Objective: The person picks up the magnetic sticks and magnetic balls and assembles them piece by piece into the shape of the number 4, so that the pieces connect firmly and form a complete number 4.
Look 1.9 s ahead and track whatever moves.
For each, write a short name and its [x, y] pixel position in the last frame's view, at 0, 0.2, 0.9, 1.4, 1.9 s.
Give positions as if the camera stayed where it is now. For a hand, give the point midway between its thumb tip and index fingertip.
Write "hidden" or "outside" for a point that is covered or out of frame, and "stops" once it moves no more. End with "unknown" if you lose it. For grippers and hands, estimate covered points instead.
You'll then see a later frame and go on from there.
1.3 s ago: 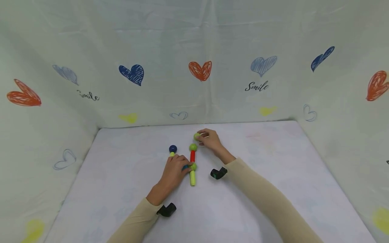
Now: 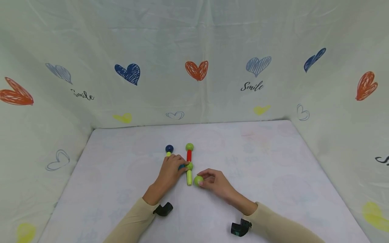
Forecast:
green magnetic ball: [198, 181] [198, 184] [192, 192] [191, 189] [190, 190]
right hand: [197, 181] [196, 185] [190, 193] stops

